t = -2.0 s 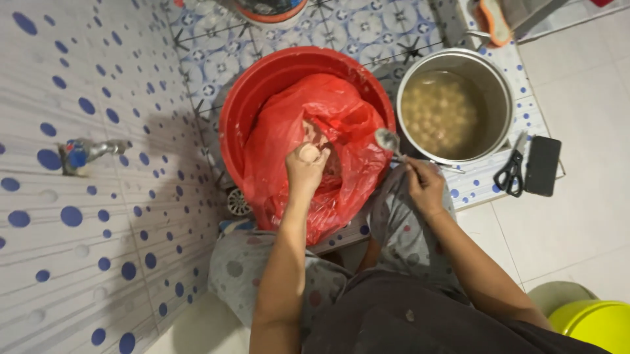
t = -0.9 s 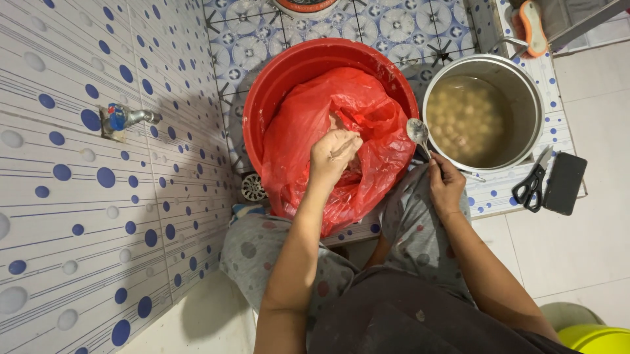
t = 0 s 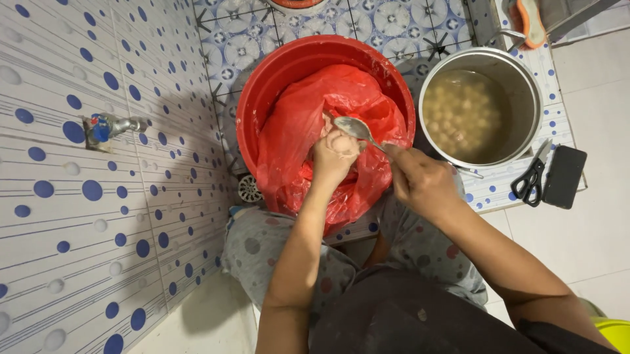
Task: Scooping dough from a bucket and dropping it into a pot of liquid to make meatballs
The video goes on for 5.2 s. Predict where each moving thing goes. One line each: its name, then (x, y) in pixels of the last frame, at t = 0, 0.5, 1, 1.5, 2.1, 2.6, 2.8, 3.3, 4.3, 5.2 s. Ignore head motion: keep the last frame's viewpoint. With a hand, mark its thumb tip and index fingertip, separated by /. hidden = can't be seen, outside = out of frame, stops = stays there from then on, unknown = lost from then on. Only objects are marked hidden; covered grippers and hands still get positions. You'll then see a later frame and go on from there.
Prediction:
metal spoon: (366, 136) (371, 161) (463, 116) (428, 126) (361, 185) (361, 150) (350, 172) (368, 158) hidden (470, 126)
pale dough ball: (342, 144) (355, 154) hidden hidden hidden hidden hidden hidden hidden hidden
left hand: (360, 146)/(351, 139) (352, 152)/(351, 152) (352, 156)/(349, 158) (352, 124)/(352, 141) (325, 129)/(332, 144) (312, 129)/(343, 124) (301, 133)/(336, 124) (305, 132)/(349, 134) (287, 124)/(296, 125) (362, 144)/(354, 131)
right hand: (395, 159)/(385, 153) (398, 167)/(391, 165) (469, 127)/(467, 121) (451, 150)/(444, 149) (375, 205)/(366, 191) (385, 181)/(373, 167) (368, 194)/(354, 181) (384, 177)/(377, 168) (495, 134)/(494, 126) (475, 151)/(474, 140)

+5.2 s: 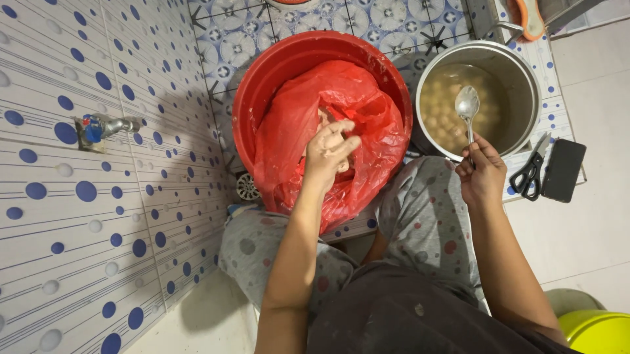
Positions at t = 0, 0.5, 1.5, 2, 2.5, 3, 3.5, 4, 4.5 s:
metal spoon: (468, 118) (466, 117) (434, 112) (391, 129) (387, 126) (366, 136) (386, 152) (468, 108) (437, 136)
pale dough ball: hidden hidden (334, 143) (335, 143) (337, 143) (338, 144) (372, 143) hidden hidden
left hand: (358, 138)/(351, 125) (357, 140)/(354, 145) (359, 143)/(343, 153) (360, 140)/(349, 130) (353, 138)/(350, 143) (359, 146)/(351, 149) (350, 150)/(348, 148) (349, 157)/(342, 160) (332, 150)/(327, 128)
right hand: (473, 143)/(472, 132) (472, 143)/(470, 130) (448, 142)/(445, 128) (415, 153)/(409, 139) (416, 150)/(403, 138) (400, 159)/(388, 153) (416, 164)/(412, 163) (474, 126)/(471, 115) (451, 156)/(447, 148)

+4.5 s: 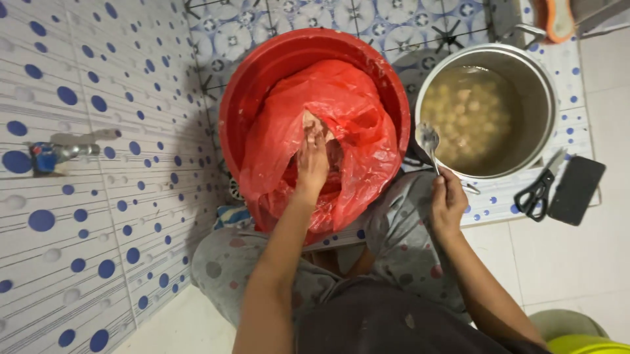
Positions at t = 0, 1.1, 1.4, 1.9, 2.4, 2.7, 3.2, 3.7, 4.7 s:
metal spoon: (432, 151) (421, 145) (417, 148) (415, 149) (354, 179) (389, 185) (371, 191) (372, 189) (375, 186)
pale dough ball: hidden hidden hidden hidden hidden (269, 162) hidden hidden (301, 165)
left hand: (323, 156)/(319, 134) (327, 160)/(323, 138) (302, 150)/(309, 166) (303, 147)/(301, 166) (284, 152)/(292, 173) (309, 163)/(288, 171) (319, 158)/(309, 146) (314, 169)/(311, 170) (330, 168)/(318, 169)
right hand: (445, 174)/(442, 165) (431, 170)/(428, 160) (428, 172)/(425, 162) (430, 171)/(425, 163) (382, 198)/(370, 187) (402, 209)/(396, 193) (393, 216)/(384, 204) (393, 211)/(385, 200) (395, 210)/(389, 199)

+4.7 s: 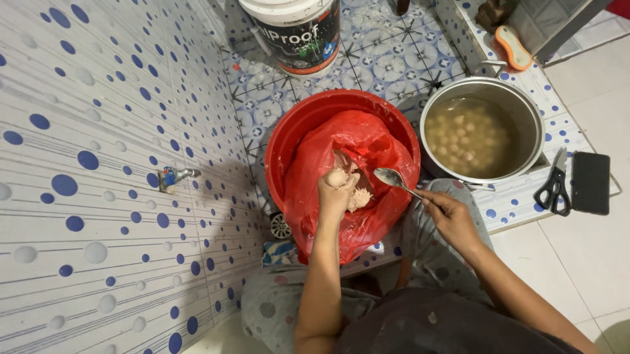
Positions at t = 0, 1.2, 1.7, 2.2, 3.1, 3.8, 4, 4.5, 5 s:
metal spoon: (401, 184) (372, 188) (486, 154) (391, 186) (558, 148) (445, 172) stops
pale dough ball: (337, 178) (357, 184) hidden hidden hidden hidden hidden hidden hidden
pale dough ball: hidden hidden hidden hidden (320, 178) (334, 176) (336, 176) (343, 175) (343, 175)
left hand: (361, 177)/(352, 179) (354, 183)/(352, 177) (354, 183)/(352, 186) (343, 163)/(337, 168) (350, 174)/(336, 182) (357, 169)/(349, 174) (350, 167)/(351, 175) (363, 171)/(352, 180) (365, 173)/(358, 174)
right hand: (423, 201)/(415, 192) (401, 189)/(398, 190) (494, 165)/(489, 157) (416, 196)/(409, 188) (557, 172)/(556, 169) (459, 192)/(456, 185) stops

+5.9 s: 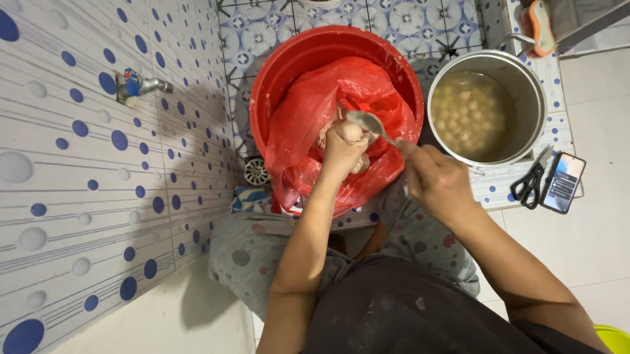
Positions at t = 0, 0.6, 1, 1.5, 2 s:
metal spoon: (378, 130) (453, 132) (456, 135) (479, 116) (389, 169)
pale dough ball: (350, 131) (442, 122) hidden hidden hidden
left hand: (369, 131)/(362, 136) (354, 147)/(351, 146) (345, 158)/(336, 162) (353, 150)/(338, 154) (384, 150)/(380, 138)
right hand: (412, 155)/(398, 149) (466, 151)/(462, 152) (465, 146)/(461, 140) (483, 138)/(478, 136) (406, 178)/(399, 173)

